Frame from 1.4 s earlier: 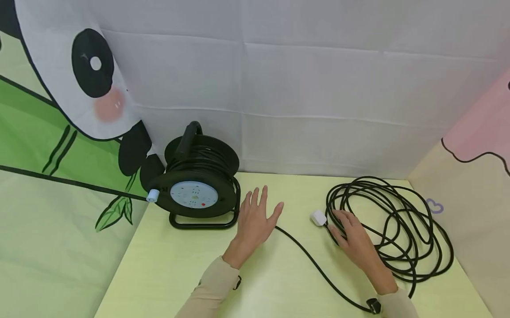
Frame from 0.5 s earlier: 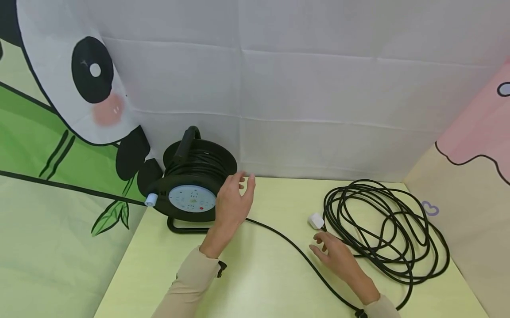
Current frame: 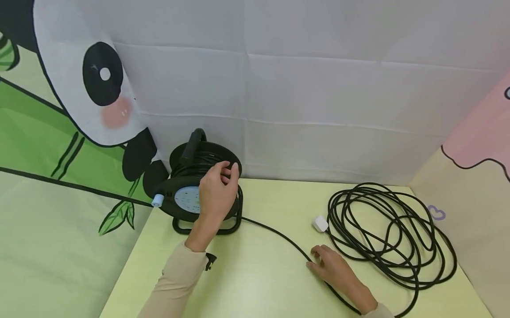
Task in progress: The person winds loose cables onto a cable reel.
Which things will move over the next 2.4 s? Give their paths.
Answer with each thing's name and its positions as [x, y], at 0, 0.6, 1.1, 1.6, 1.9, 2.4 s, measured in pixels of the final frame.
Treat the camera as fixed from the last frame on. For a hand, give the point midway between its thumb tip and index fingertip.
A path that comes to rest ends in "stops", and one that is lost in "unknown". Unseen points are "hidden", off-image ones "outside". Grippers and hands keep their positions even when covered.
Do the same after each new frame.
left hand: [227, 165] [195, 151] [175, 147] [187, 145] stops

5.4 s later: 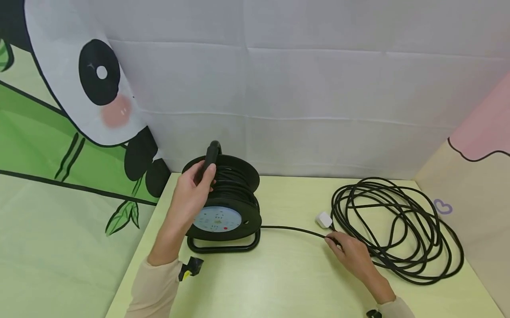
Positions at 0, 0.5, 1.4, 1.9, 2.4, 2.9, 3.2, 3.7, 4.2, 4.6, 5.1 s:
left hand: [207, 164] [194, 175] [168, 204] [162, 222] [173, 220] [176, 215] [179, 214] [188, 211] [195, 210] [203, 211] [212, 211]
right hand: [318, 239] [318, 240] [319, 241] [318, 242] [324, 242] [331, 246] [333, 250] [329, 251] [322, 252] [319, 251] [317, 252]

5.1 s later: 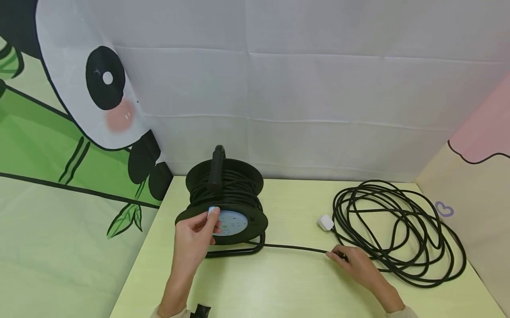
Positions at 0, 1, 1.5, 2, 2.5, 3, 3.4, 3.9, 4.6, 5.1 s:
left hand: [214, 213] [233, 215] [251, 217] [261, 232] [254, 244] [244, 247] [240, 247] [235, 247] [220, 247] [208, 246]
right hand: [320, 255] [320, 241] [318, 241] [311, 241] [303, 246] [296, 250] [293, 250] [294, 252] [310, 252] [318, 251]

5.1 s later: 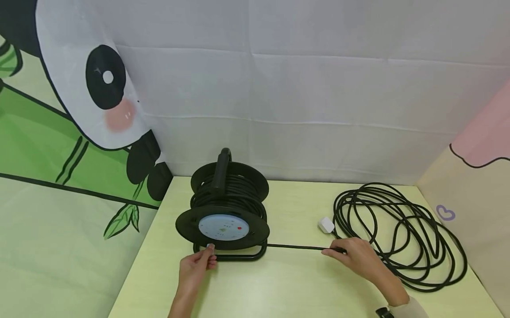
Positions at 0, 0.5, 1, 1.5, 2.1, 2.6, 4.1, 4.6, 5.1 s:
left hand: [208, 247] [191, 241] [180, 233] [181, 224] [197, 218] [212, 218] [251, 226] [262, 234] [257, 244]
right hand: [318, 254] [325, 255] [334, 255] [339, 256] [336, 258] [327, 260] [320, 252] [318, 249] [319, 247]

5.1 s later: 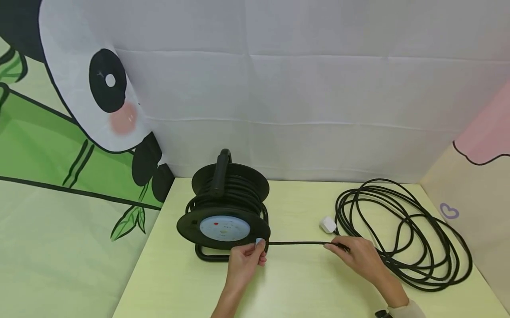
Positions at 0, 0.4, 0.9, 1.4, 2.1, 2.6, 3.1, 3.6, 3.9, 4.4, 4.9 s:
left hand: [258, 244] [238, 251] [214, 249] [196, 243] [182, 233] [182, 227] [188, 221] [201, 219] [210, 219] [224, 222] [240, 224]
right hand: [321, 247] [333, 245] [349, 241] [362, 242] [354, 247] [348, 253] [338, 255] [324, 257] [318, 258] [308, 257] [309, 249]

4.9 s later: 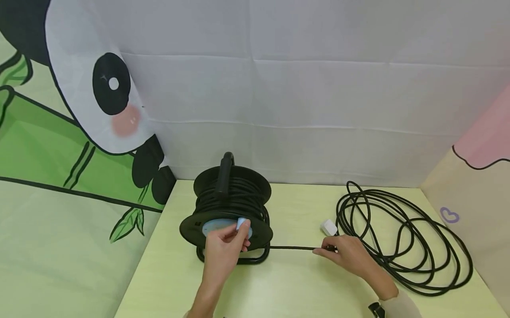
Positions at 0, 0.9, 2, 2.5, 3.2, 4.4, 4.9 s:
left hand: [243, 227] [261, 235] [232, 256] [213, 251] [197, 244] [188, 224] [205, 219]
right hand: [311, 252] [328, 242] [355, 238] [364, 239] [379, 243] [360, 252] [351, 256]

